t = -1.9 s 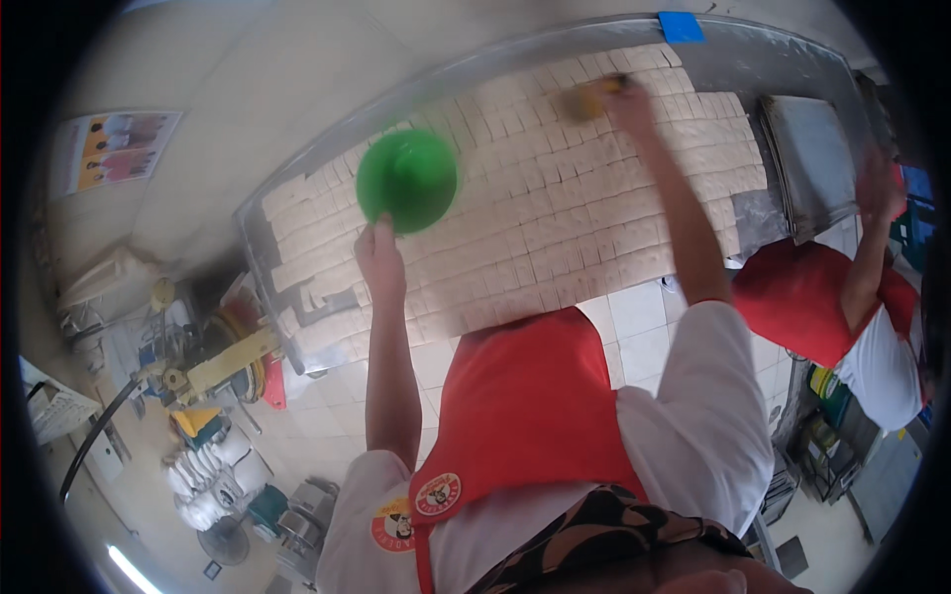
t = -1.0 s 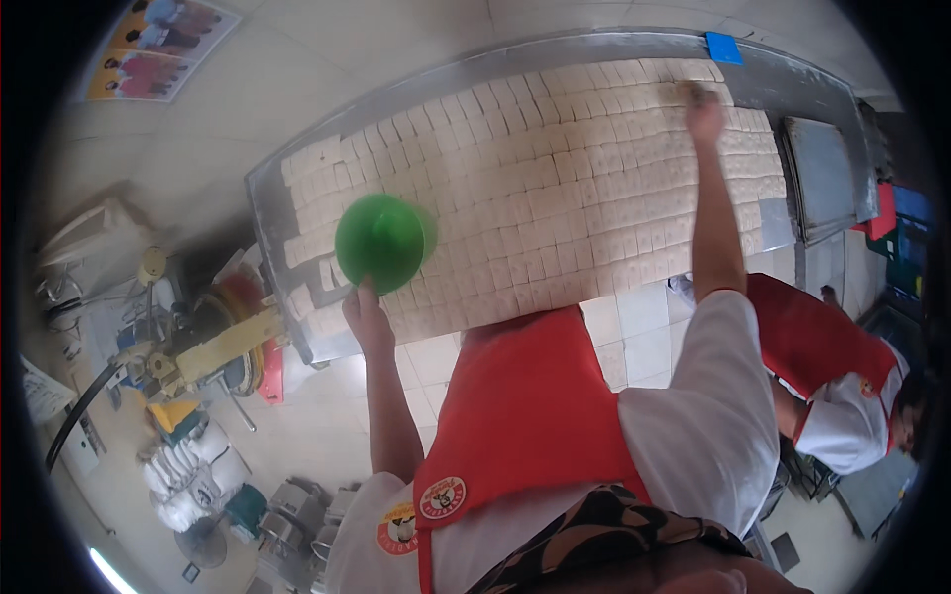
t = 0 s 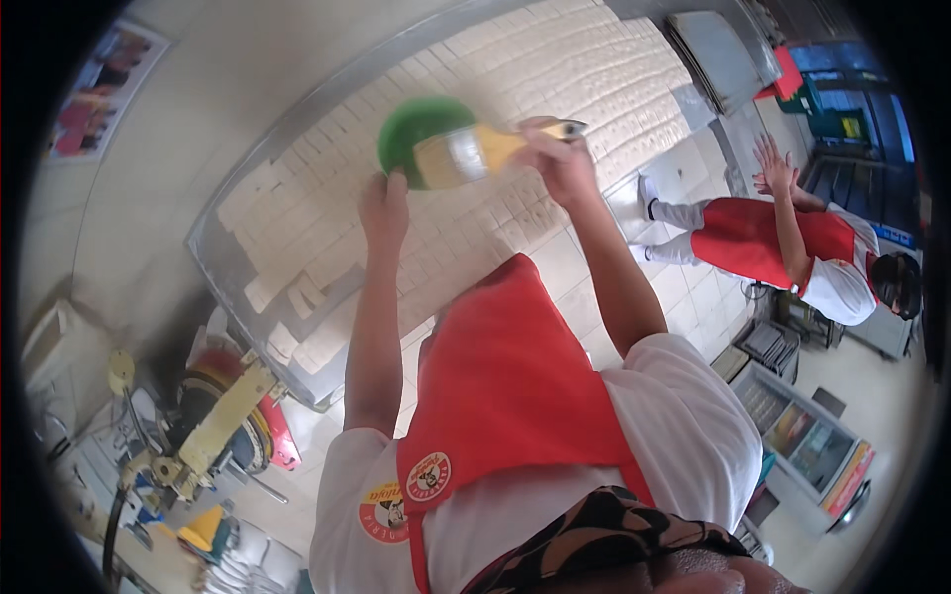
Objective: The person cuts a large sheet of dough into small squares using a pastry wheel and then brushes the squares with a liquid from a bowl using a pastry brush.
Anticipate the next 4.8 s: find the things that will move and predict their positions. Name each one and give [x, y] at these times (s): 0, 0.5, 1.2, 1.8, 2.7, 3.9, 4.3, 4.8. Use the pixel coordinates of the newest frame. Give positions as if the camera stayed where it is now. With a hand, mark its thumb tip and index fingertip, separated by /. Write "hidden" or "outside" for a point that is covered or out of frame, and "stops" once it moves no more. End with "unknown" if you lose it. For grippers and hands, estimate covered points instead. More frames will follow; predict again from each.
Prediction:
green plastic bowl: [423, 137] [470, 131] [413, 174] [468, 176] [498, 150] [360, 260] [457, 224] [422, 163]
yellow-handled pastry brush: [487, 150] [655, 130] [587, 122] [495, 194] [635, 170] [515, 266] [455, 235] [564, 102]
left hand: [399, 173]/[400, 187] [437, 159]/[442, 169] [396, 203]/[405, 212] [439, 197]/[426, 211] [468, 173]/[463, 184] [339, 292]/[347, 295] [428, 246]/[415, 247] [395, 193]/[392, 208]
right hand: [528, 136]/[523, 131] [645, 141]/[648, 132] [599, 126]/[596, 119] [505, 184]/[502, 172] [629, 185]/[633, 176] [513, 273]/[516, 262] [457, 254]/[459, 240] [570, 97]/[571, 95]

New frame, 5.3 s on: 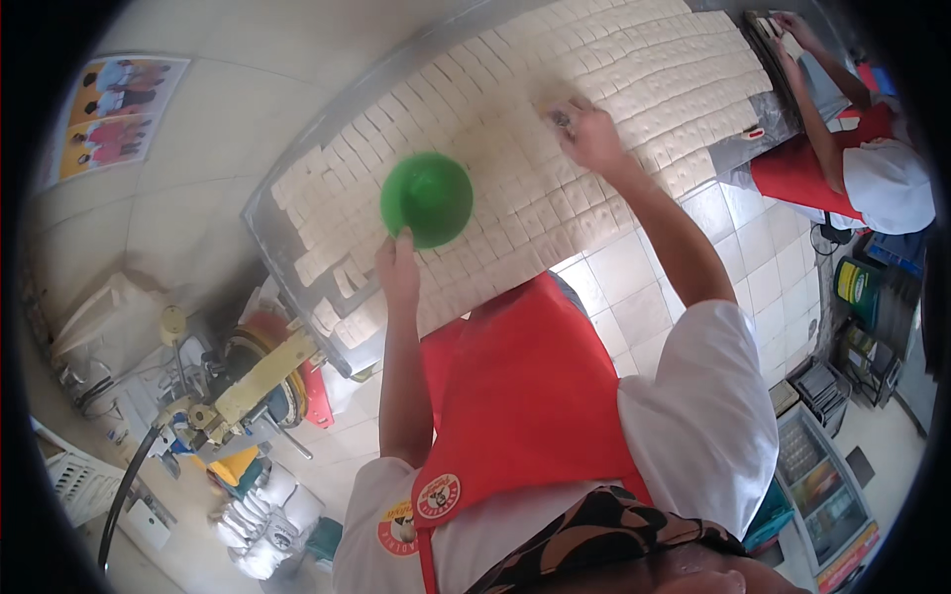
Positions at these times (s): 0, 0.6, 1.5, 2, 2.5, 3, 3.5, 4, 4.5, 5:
green plastic bowl: [426, 199] [417, 208] [459, 180] [422, 202] [396, 233] [427, 249] [454, 210] [419, 217] [395, 231] [394, 232]
yellow-handled pastry brush: [557, 114] [511, 113] [647, 110] [591, 128] [487, 183] [406, 303] [585, 260] [535, 268] [534, 252] [546, 196]
left hand: [405, 229]/[415, 231] [398, 238]/[408, 247] [429, 208]/[427, 222] [397, 234]/[407, 237] [372, 271]/[372, 273] [401, 276]/[394, 276] [422, 235]/[422, 238] [392, 243]/[396, 243] [371, 259]/[380, 261] [369, 262]/[377, 263]
right hand: [570, 110]/[569, 97] [501, 122]/[501, 105] [661, 100]/[665, 100] [602, 128]/[603, 122] [493, 195]/[486, 181] [409, 306]/[402, 296] [585, 269]/[591, 262] [556, 268]/[554, 258] [549, 250]/[547, 241] [546, 201]/[554, 192]

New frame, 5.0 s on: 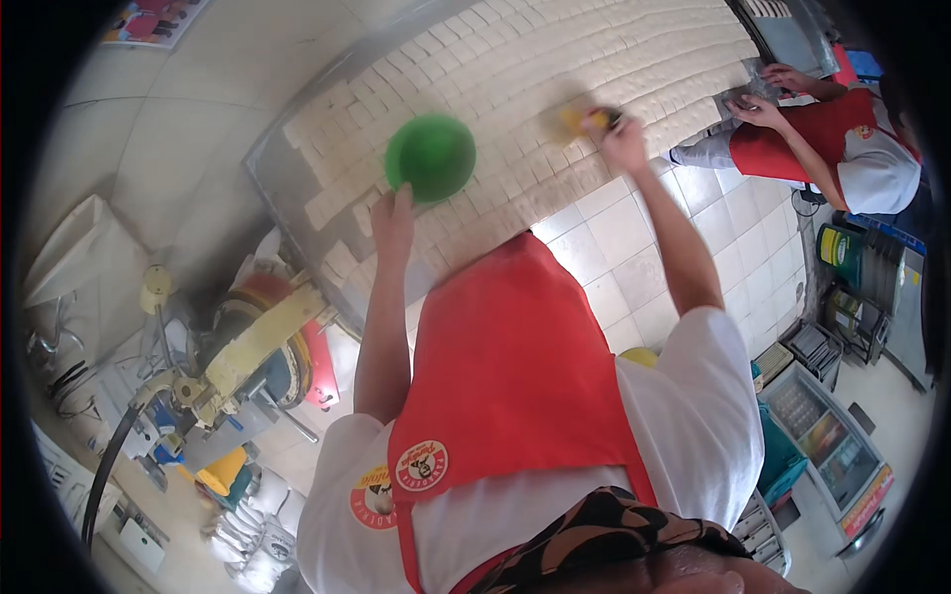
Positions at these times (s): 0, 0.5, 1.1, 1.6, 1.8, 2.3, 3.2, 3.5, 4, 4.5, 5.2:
green plastic bowl: [431, 157] [411, 172] [387, 190] [435, 133] [410, 85] [389, 131] [398, 139] [449, 109] [418, 69] [372, 112] [346, 179]
yellow-handled pastry brush: [587, 120] [543, 112] [441, 170] [458, 143] [543, 37] outside [480, 16] [457, 106] [547, 2] [482, 24] [454, 88]
left hand: [405, 188]/[409, 193] [385, 207]/[394, 213] [365, 223]/[368, 229] [404, 159]/[401, 171] [388, 120]/[392, 135] [370, 158]/[381, 167] [376, 168]/[378, 172] [415, 127]/[408, 142] [394, 99]/[391, 117] [354, 145]/[366, 149] [331, 210]/[340, 218]
right hand: [589, 123]/[593, 118] [543, 112]/[546, 106] [441, 170]/[444, 155] [471, 137]/[471, 130] [568, 30]/[557, 29] outside [481, 21]/[476, 11] [461, 116]/[456, 106] outside [487, 28]/[484, 25] [464, 84]/[457, 77]

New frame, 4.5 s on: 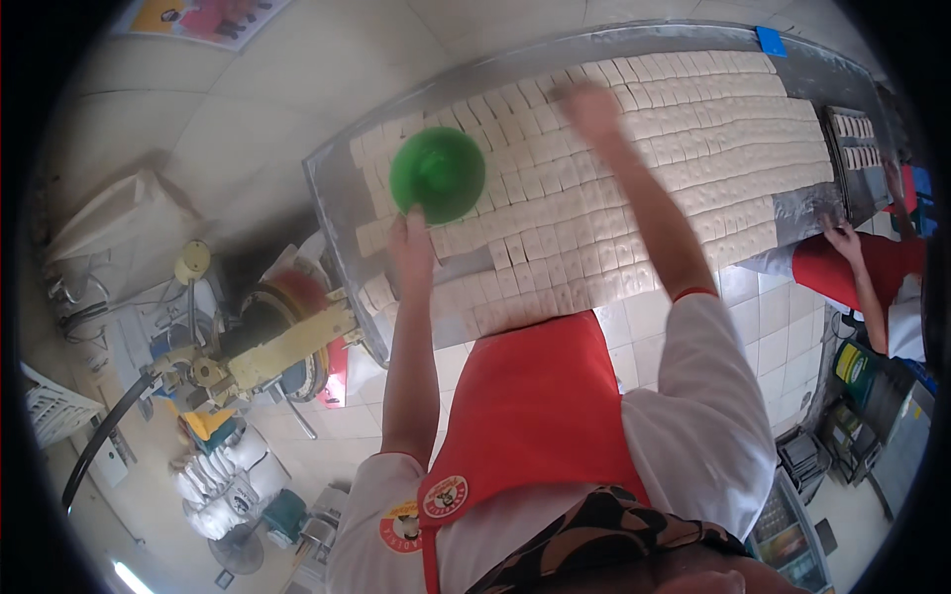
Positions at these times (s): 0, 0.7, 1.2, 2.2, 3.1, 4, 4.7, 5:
green plastic bowl: [437, 175] [399, 231] [474, 224] [439, 200] [390, 246] [470, 224] [409, 216] [395, 225]
yellow-handled pastry brush: [566, 94] [523, 163] [455, 257] [672, 109] [474, 213] [493, 250] [569, 159] [581, 163]
left hand: [413, 209]/[423, 211] [379, 259]/[386, 266] [441, 246]/[433, 247] [407, 230]/[409, 232] [371, 275]/[373, 276] [441, 245]/[433, 247] [382, 250]/[387, 252] [369, 259]/[375, 263]
right hand: [570, 99]/[568, 95] [534, 162]/[529, 152] [462, 259]/[451, 248] [649, 113]/[653, 107] [485, 227]/[483, 214] [505, 252]/[506, 240] [573, 168]/[573, 159] [583, 165]/[583, 153]

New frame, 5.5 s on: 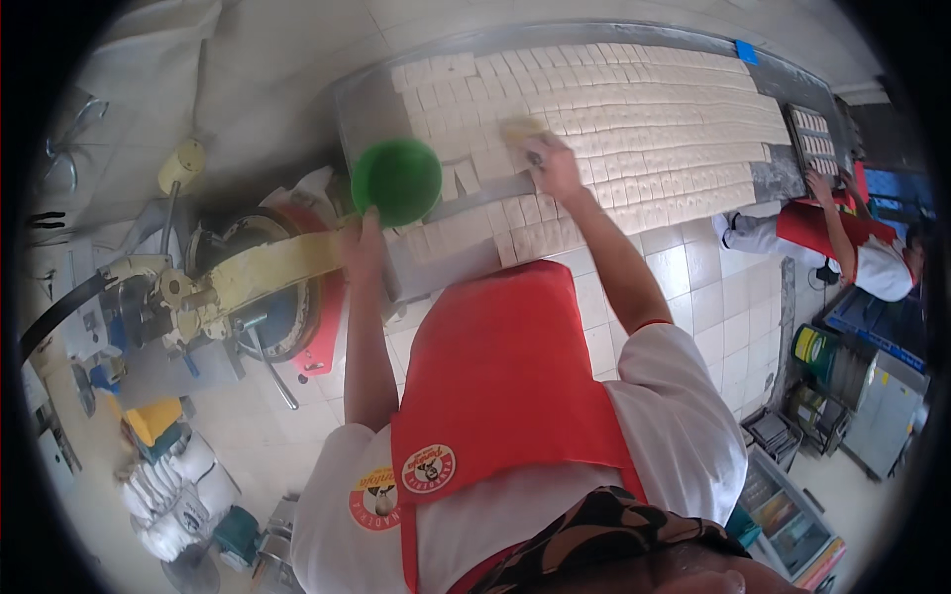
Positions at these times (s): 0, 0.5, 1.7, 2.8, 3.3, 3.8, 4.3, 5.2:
green plastic bowl: [395, 181] [383, 207] [483, 186] [412, 157] [389, 177] [373, 187] [366, 196] [420, 192]
yellow-handled pastry brush: [528, 144] [620, 127] [488, 196] [505, 168] [534, 155] [476, 170] [543, 148] [599, 163]
left hand: [369, 212]/[373, 219] [359, 234]/[367, 237] [448, 197]/[438, 203] [386, 187]/[390, 191] [363, 211]/[369, 215] [350, 222]/[362, 230] [346, 231]/[358, 238] [397, 215]/[398, 220]
right hand: [539, 155]/[531, 140] [616, 131]/[618, 124] [490, 196]/[489, 186] [520, 179]/[518, 163] [529, 160]/[534, 151] [482, 155]/[491, 157] [544, 139]/[551, 145] [609, 167]/[611, 158]

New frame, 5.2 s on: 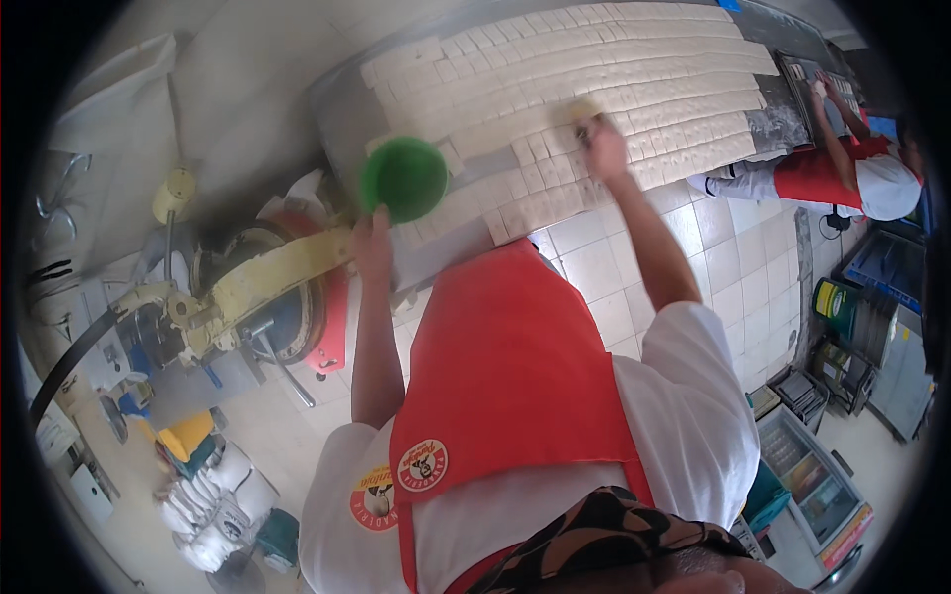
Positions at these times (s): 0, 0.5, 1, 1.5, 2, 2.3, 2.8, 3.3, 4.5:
green plastic bowl: [404, 178] [545, 153] [518, 91] [457, 124] [439, 142] [437, 161] [455, 196] [528, 175] [415, 179]
yellow-handled pastry brush: [584, 125] [542, 163] [604, 144] [594, 130] [548, 166] [680, 125] [463, 239] [613, 228] [640, 155]
left hand: [384, 204]/[387, 208] [514, 157]/[496, 162] [482, 111]/[474, 121] [426, 150]/[427, 158] [412, 171]/[417, 183] [408, 189]/[410, 197] [420, 213]/[415, 215] [495, 193]/[483, 192] [385, 210]/[395, 214]
right hand: [594, 127]/[596, 118] [547, 167]/[544, 153] [623, 142]/[622, 139] [597, 124]/[603, 127] [560, 164]/[560, 152] [666, 130]/[670, 124] [492, 239]/[495, 224] [637, 240]/[638, 228] [618, 164]/[626, 156]

